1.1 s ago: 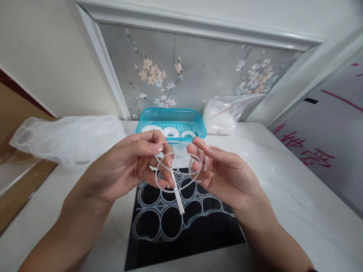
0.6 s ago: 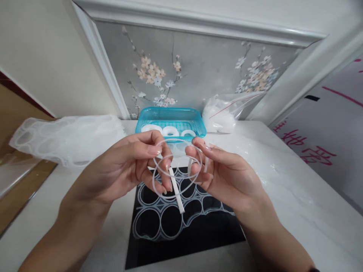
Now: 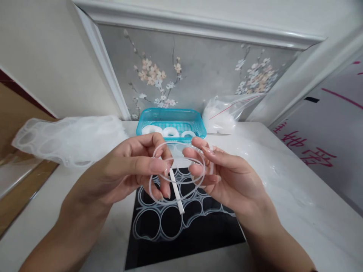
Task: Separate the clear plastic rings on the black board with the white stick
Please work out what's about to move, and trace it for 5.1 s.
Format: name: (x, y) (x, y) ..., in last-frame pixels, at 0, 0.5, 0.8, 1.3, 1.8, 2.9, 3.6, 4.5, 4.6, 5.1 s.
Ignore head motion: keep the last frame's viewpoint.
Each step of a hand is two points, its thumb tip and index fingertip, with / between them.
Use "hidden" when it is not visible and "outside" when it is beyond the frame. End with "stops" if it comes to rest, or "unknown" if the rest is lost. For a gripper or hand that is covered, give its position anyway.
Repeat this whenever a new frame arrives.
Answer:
thin clear plastic rings: (177, 173) (177, 179) (176, 185) (175, 189) hidden (175, 181) (187, 199) (188, 197) (188, 195) (187, 193)
bundle of clear plastic rings: (211, 162) (213, 159) (221, 161) (223, 164) (202, 160) (206, 177) (207, 175) (214, 169) (214, 169) (219, 170)
left hand: (172, 165)/(164, 162) (172, 187)/(158, 171) (169, 185)/(159, 175) (167, 194)/(161, 179) (175, 152)/(180, 154) (185, 166)/(175, 176) (206, 193)/(197, 195) (199, 176)/(189, 185) (197, 178)/(189, 187) (191, 180)/(191, 183)
right hand: (200, 152)/(197, 142) (201, 160)/(200, 147) (197, 174)/(195, 153) (197, 180)/(190, 156) (232, 125)/(187, 129) (244, 129)/(242, 177) (224, 128)/(236, 171) (244, 121)/(224, 141) (249, 119)/(218, 138) (266, 123)/(224, 142)

